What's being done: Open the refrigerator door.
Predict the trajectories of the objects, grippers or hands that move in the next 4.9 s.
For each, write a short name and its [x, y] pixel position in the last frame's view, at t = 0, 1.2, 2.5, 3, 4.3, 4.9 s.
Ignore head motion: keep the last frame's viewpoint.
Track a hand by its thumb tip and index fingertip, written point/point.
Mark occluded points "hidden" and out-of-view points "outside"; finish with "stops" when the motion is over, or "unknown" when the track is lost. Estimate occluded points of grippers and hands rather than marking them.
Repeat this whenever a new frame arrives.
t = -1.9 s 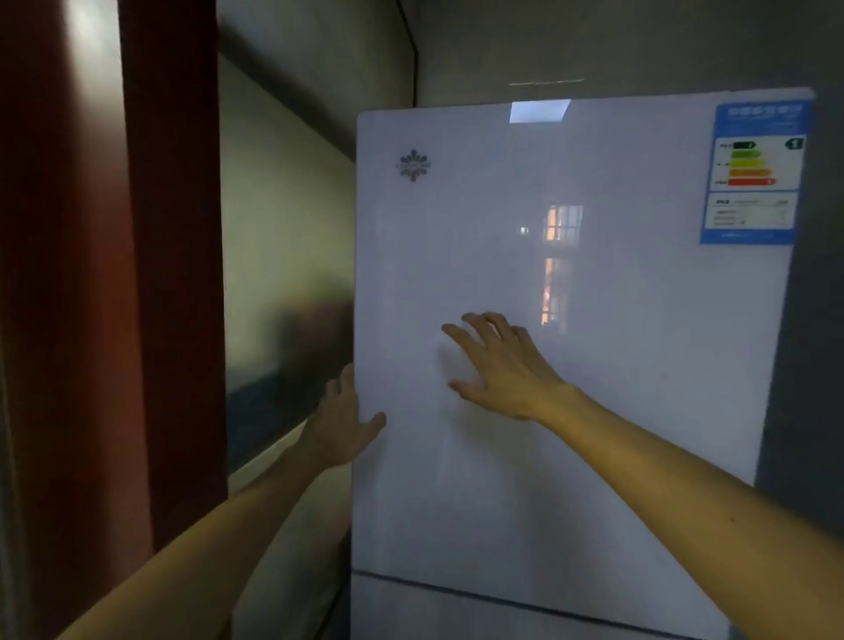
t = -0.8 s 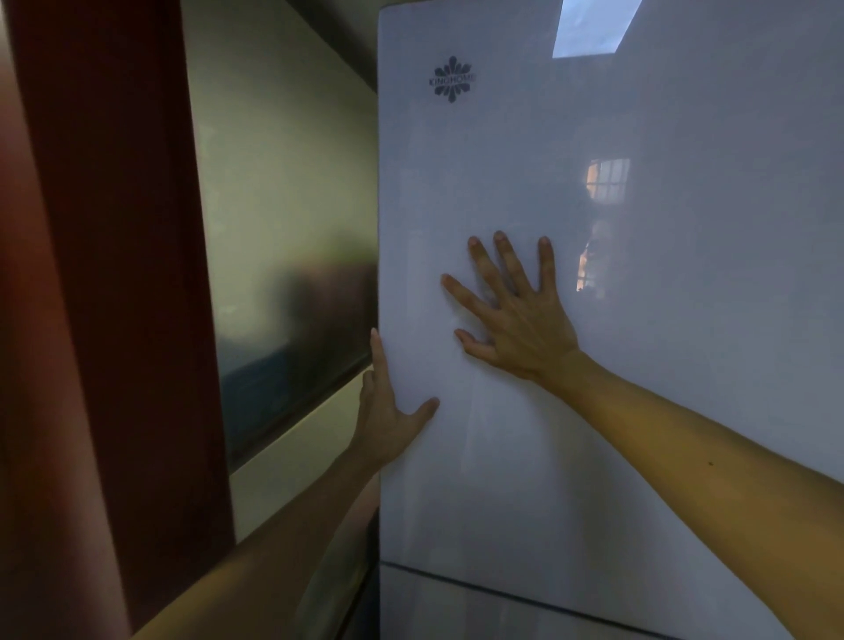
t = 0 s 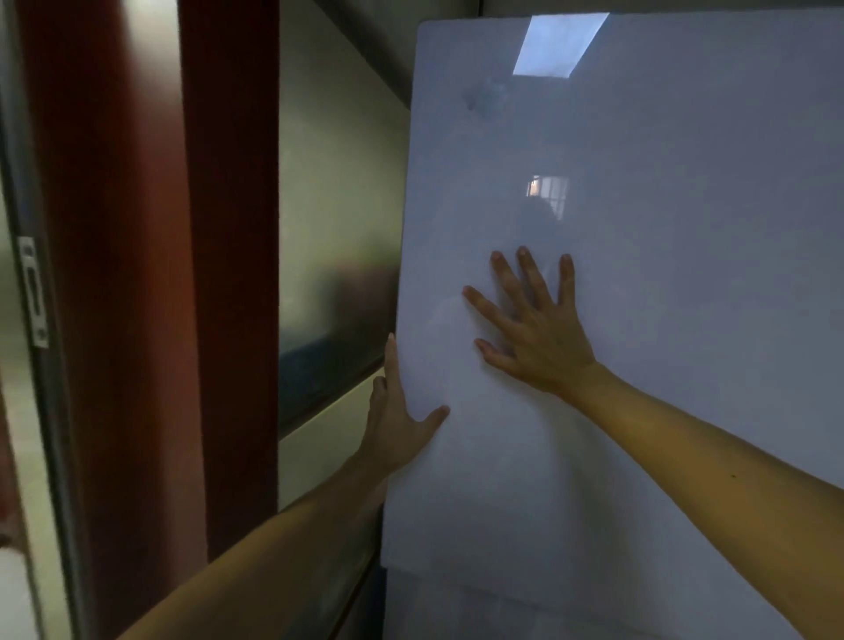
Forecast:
white upper refrigerator door: [626, 317] [703, 360] hidden hidden hidden hidden
left hand: [459, 400]/[393, 334] [483, 495]/[371, 383] unknown
right hand: [479, 330]/[474, 276] [511, 386]/[497, 289] unknown

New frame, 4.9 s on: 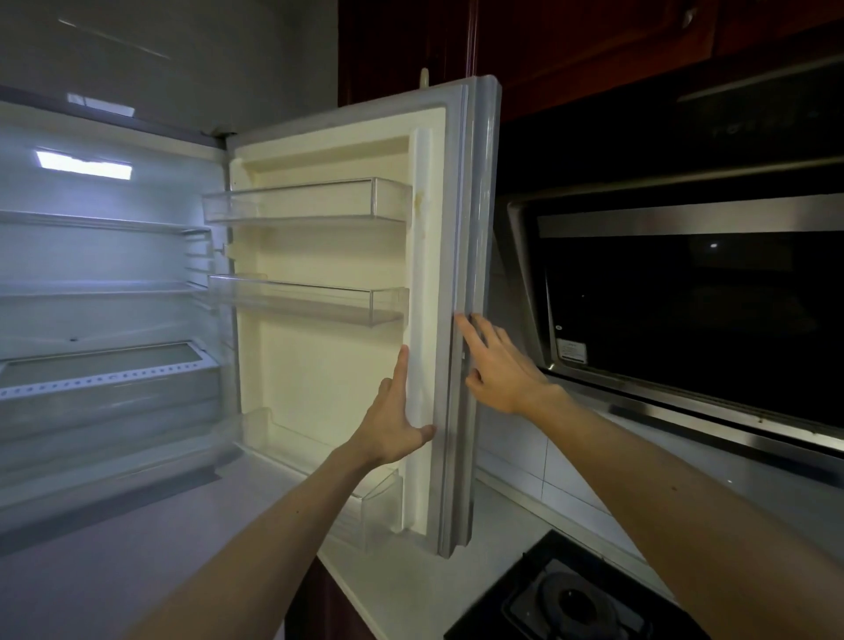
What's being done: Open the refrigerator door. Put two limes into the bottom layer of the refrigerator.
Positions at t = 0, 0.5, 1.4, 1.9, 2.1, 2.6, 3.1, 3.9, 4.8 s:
white upper refrigerator door: [356, 317] [362, 313] [363, 306] [356, 302] [346, 296] [345, 303] stops
left hand: [444, 426]/[408, 345] [454, 423]/[423, 346] [463, 430]/[435, 356] [465, 420]/[436, 361] [474, 450]/[449, 394] [556, 499]/[533, 436] [820, 626]/[760, 521] unknown
right hand: [470, 368]/[458, 306] [482, 370]/[470, 312] [487, 385]/[476, 327] [489, 393]/[475, 342] [502, 424]/[498, 381] [627, 468]/[630, 415] outside unknown

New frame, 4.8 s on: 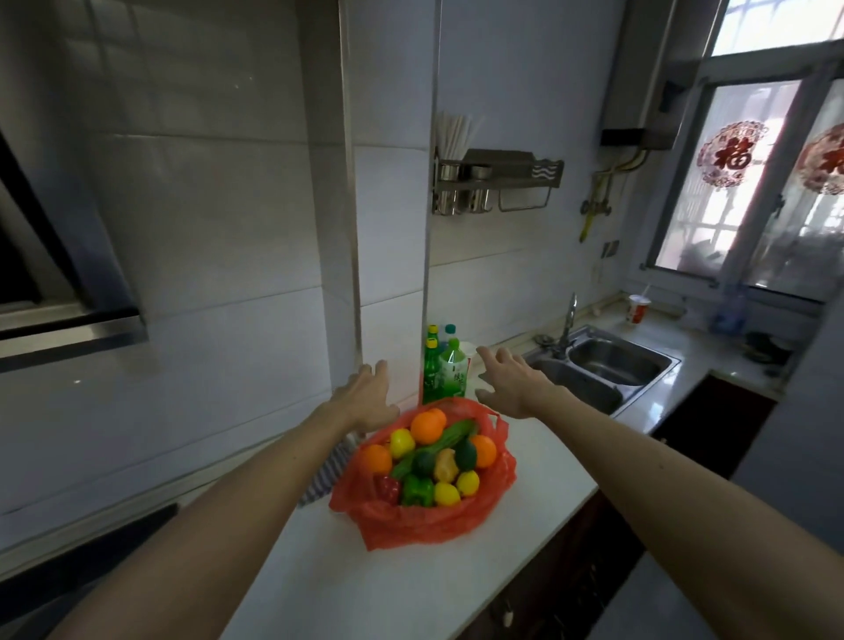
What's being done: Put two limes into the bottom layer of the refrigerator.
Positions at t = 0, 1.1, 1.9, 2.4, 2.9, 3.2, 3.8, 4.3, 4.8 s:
green lime: [425, 463] [425, 463] [429, 460] [423, 459] [389, 437] [344, 437] [157, 549] outside hidden
green lime: [466, 455] [466, 455] [465, 455] [465, 450] [432, 422] [392, 410] [256, 449] [26, 567] hidden
left hand: [398, 408]/[383, 358] [429, 432]/[418, 414] [439, 467]/[427, 444] [431, 465]/[422, 445] [394, 444]/[389, 425] [359, 446]/[347, 425] [179, 557]/[157, 521] outside unknown
right hand: [474, 392]/[480, 344] [484, 416]/[482, 385] [467, 465]/[454, 435] [467, 461]/[454, 434] [438, 431]/[422, 410] [396, 421]/[376, 396] [266, 467]/[235, 441] [35, 610]/outside unknown

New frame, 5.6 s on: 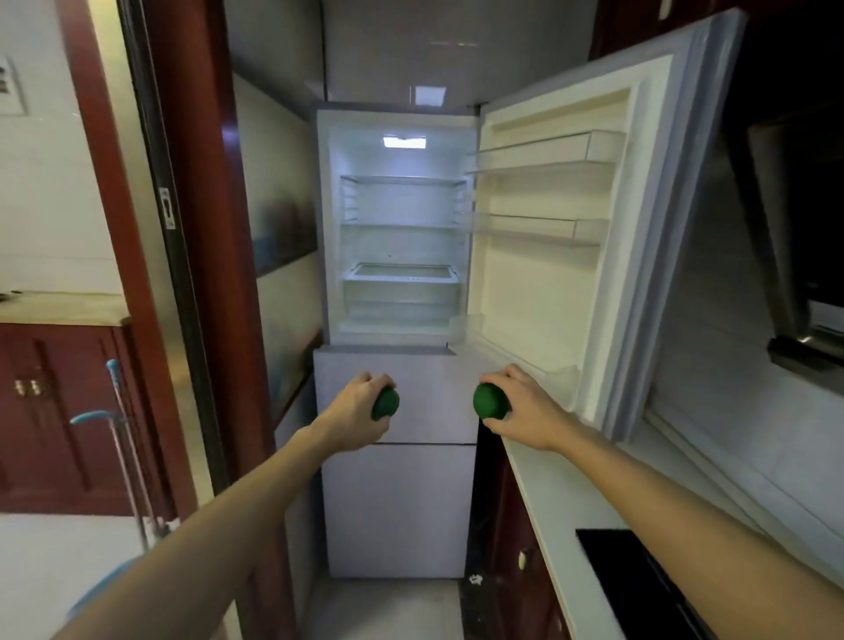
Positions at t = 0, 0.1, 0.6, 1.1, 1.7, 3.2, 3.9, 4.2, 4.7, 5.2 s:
green lime: [384, 402] [387, 393] [387, 375] [386, 345] [359, 317] [374, 272] [381, 265] stops
green lime: [491, 401] [488, 393] [474, 360] [462, 341] [417, 316] [405, 273] [404, 266] [405, 264] [404, 263] [397, 263]
left hand: [387, 417]/[393, 388] [391, 405]/[395, 377] [393, 387]/[393, 361] [392, 355]/[393, 333] [365, 326]/[365, 307] [378, 278]/[378, 264] [383, 270]/[384, 263] [388, 269]/[388, 260] [387, 270]/[389, 258] [380, 269]/[380, 256]
right hand: [485, 420]/[479, 381] [484, 414]/[477, 377] [470, 375]/[463, 342] [459, 354]/[452, 327] [413, 325]/[411, 304] [402, 280]/[400, 263] [400, 271]/[401, 258] [401, 270]/[401, 257] [400, 268]/[401, 251] [402, 265]/[404, 247]

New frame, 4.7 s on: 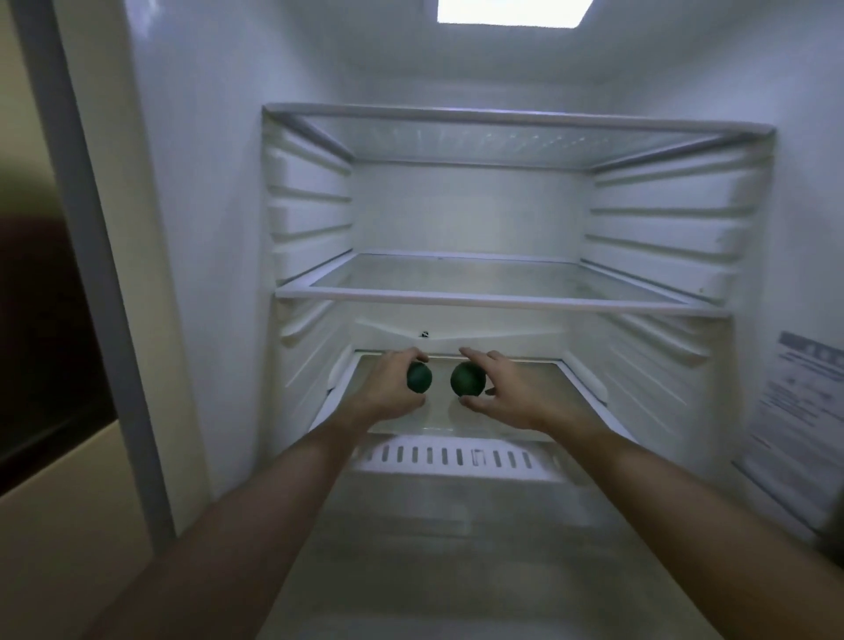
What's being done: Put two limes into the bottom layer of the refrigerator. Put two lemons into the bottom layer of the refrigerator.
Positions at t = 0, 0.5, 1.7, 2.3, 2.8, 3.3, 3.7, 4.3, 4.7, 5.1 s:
green lime: [468, 379] [449, 378] [449, 378] [449, 378] [449, 378] [449, 378] [449, 378] hidden hidden hidden
left hand: [423, 397]/[426, 358] [405, 416]/[407, 368] outside/[297, 604] unknown
right hand: [461, 397]/[461, 343] [474, 410]/[478, 346] outside/[524, 586] unknown

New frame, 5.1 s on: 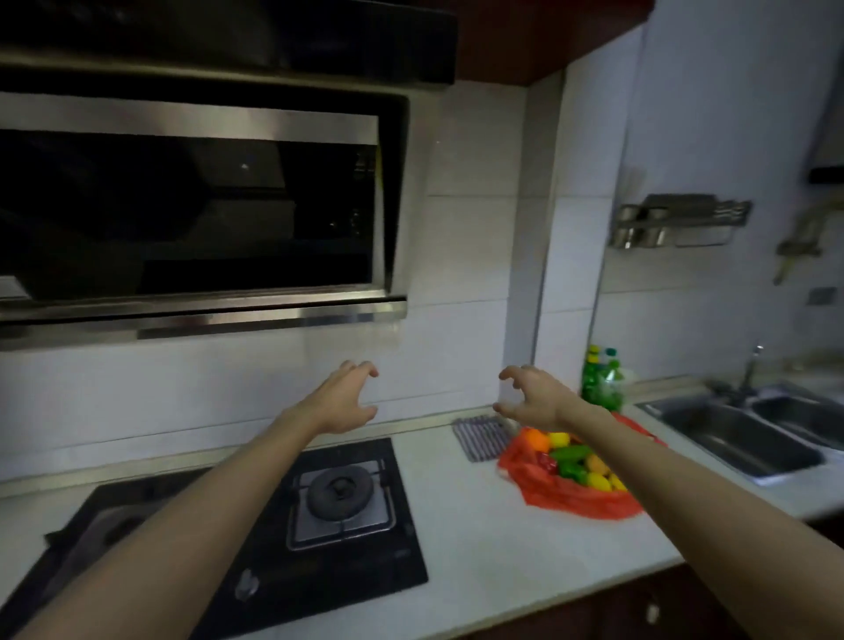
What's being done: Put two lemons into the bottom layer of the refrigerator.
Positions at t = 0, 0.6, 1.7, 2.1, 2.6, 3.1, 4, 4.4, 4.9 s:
yellow lemon: [599, 483] [599, 483] [599, 483] [599, 483] [599, 483] [599, 483] [606, 485] [606, 481] [602, 441]
yellow lemon: [618, 482] [618, 482] [618, 482] [618, 482] [618, 482] [618, 482] [621, 480] [622, 476] [630, 436]
left hand: [378, 404]/[377, 370] [542, 409]/[548, 380] [580, 433]/[585, 414] [601, 448]/[602, 431] [599, 455]/[600, 441] [607, 466]/[603, 455] [604, 485]/[604, 474] [608, 482]/[607, 471] [601, 445]/[599, 431]
right hand: [494, 406]/[503, 378] [660, 436]/[672, 413] [674, 455]/[683, 433] [689, 469]/[693, 449] [684, 484]/[683, 464] [657, 481]/[653, 466] [616, 483]/[616, 467] [615, 479]/[617, 463] [625, 440]/[623, 425]

